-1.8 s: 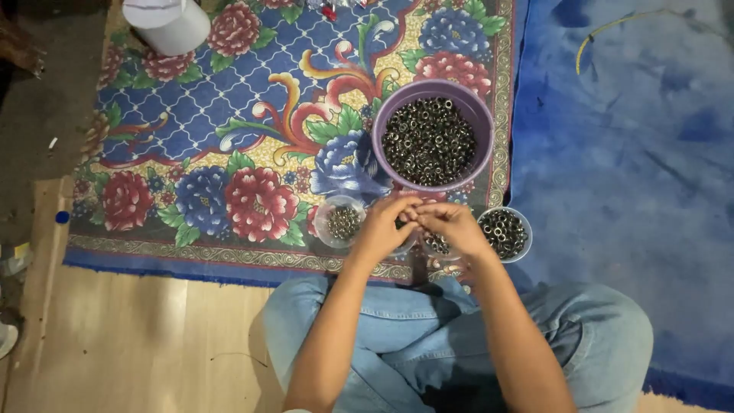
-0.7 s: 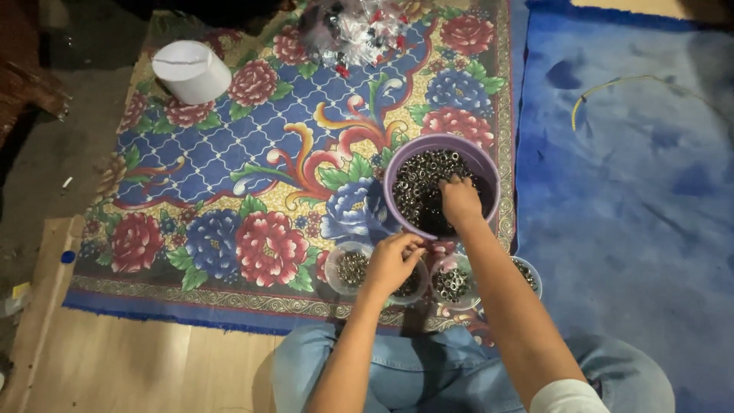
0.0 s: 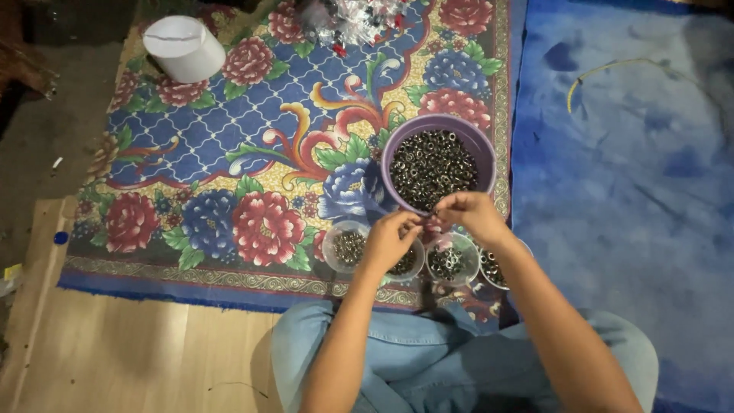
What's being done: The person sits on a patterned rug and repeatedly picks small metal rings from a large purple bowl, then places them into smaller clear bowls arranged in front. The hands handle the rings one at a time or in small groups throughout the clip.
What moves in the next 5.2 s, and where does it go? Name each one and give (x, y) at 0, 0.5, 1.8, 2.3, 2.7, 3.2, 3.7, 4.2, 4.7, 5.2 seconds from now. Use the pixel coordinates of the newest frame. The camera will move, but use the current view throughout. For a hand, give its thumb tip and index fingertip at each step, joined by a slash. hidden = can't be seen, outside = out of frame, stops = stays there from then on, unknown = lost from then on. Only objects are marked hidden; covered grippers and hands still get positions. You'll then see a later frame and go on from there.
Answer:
small metal ring: hidden hidden hidden (411, 179) (437, 188) (413, 223) (414, 230) (407, 227) (404, 240) hidden
left hand: (420, 231)/(421, 223) (410, 233)/(412, 226) (413, 187)/(415, 181) (416, 185)/(419, 180) (435, 193)/(436, 185) (413, 230)/(408, 221) (411, 228)/(411, 232) (403, 229)/(405, 226) (406, 242)/(407, 236) (405, 236)/(403, 230)
right hand: (442, 216)/(439, 206) (439, 249)/(433, 245) (440, 255)/(440, 254) (447, 250)/(442, 248) (447, 208)/(444, 199) (440, 216)/(437, 210) (422, 240)/(418, 229) (427, 228)/(425, 217) (438, 230)/(432, 227) (446, 246)/(441, 246)

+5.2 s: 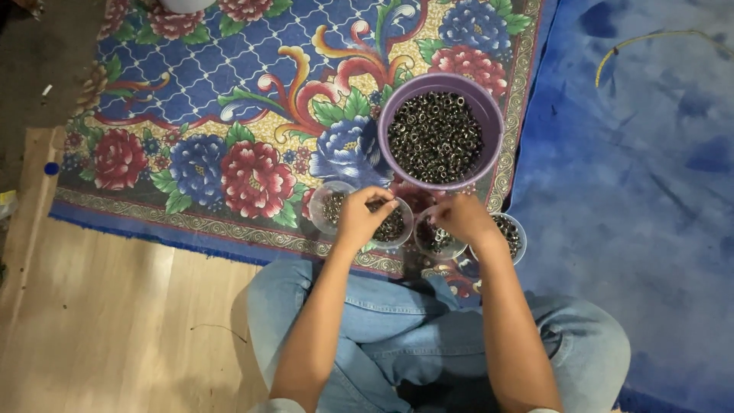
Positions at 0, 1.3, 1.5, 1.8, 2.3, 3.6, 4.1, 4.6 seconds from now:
left hand: (393, 206)/(392, 199) (383, 208)/(383, 202) (388, 203)/(389, 197) (394, 199)/(394, 193) (393, 197)/(393, 192) (248, 233)/(250, 231) (356, 222)/(364, 216) (396, 211)/(398, 204)
right hand: (436, 221)/(432, 220) (426, 213)/(424, 209) (424, 207)/(420, 200) (440, 172)/(440, 163) (444, 169)/(439, 166) (445, 159)/(445, 157) (442, 159)/(443, 160) (423, 161)/(425, 163)

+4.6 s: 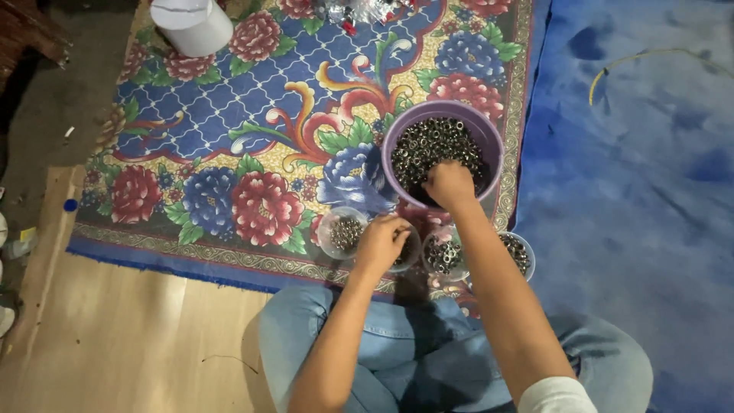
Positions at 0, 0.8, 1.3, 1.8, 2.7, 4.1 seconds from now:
small metal ring: hidden (431, 179) (430, 232) (431, 232) hidden hidden
left hand: (407, 235)/(409, 228) (410, 227)/(410, 222) (425, 237)/(423, 229) (426, 232)/(427, 227) (419, 232)/(421, 228) (421, 229)/(419, 215)
right hand: (431, 185)/(433, 187) (433, 184)/(430, 175) (426, 240)/(425, 231) (434, 240)/(432, 229) (440, 188)/(435, 182) (437, 190)/(438, 192)

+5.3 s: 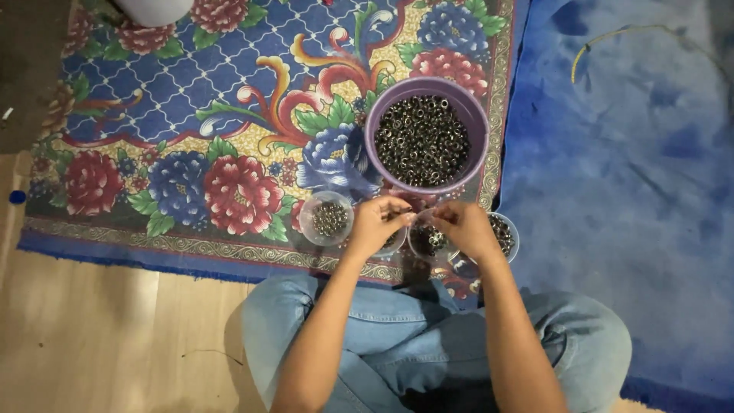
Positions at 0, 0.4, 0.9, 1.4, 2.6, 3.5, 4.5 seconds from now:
small metal ring: hidden hidden hidden hidden hidden (415, 156) (395, 212)
left hand: (412, 218)/(410, 206) (415, 225)/(410, 212) (410, 222)/(408, 216) (389, 200)/(384, 197) (409, 163)/(411, 158) (414, 161)/(419, 155) (393, 218)/(387, 205)
right hand: (431, 226)/(432, 216) (415, 218)/(414, 207) (412, 221)/(408, 209) (406, 226)/(399, 215) (422, 234)/(422, 230) (414, 220)/(417, 218) (399, 215)/(396, 212)

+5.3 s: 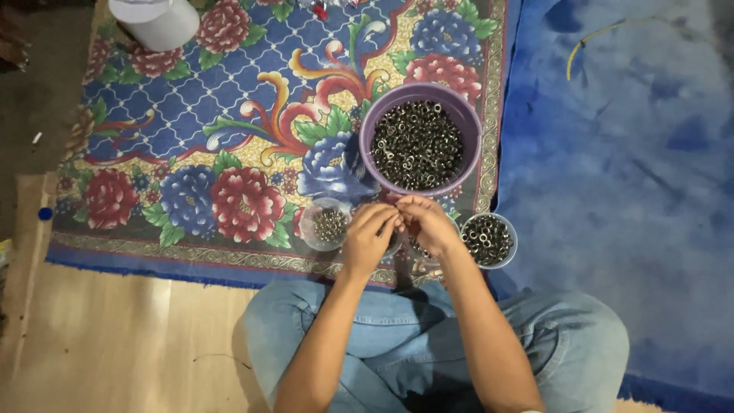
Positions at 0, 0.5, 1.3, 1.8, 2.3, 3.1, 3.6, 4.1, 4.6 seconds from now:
left hand: (397, 216)/(397, 213) (387, 213)/(384, 200) (397, 209)/(394, 197) (394, 203)/(389, 194) (400, 214)/(396, 200) (395, 218)/(392, 202) (404, 222)/(404, 210) (398, 211)/(399, 199) (391, 203)/(389, 197)
right hand: (397, 205)/(396, 204) (410, 208)/(413, 200) (396, 213)/(396, 205) (396, 208)/(396, 205) (387, 210)/(383, 208) (382, 224)/(377, 218) (411, 230)/(406, 217) (422, 208)/(418, 211) (405, 224)/(402, 221)

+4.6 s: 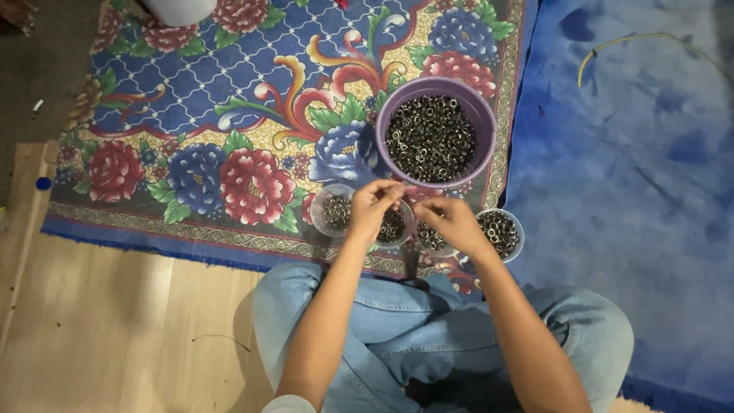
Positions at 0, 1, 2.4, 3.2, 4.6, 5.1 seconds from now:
left hand: (401, 190)/(399, 185) (415, 213)/(414, 208) (416, 201)/(417, 186) (418, 205)/(420, 196) (386, 213)/(384, 216) (386, 220)/(388, 220)
right hand: (417, 210)/(413, 208) (428, 188)/(426, 176) (437, 195)/(430, 190) (430, 210)/(428, 206) (440, 204)/(442, 198) (441, 204)/(443, 199)

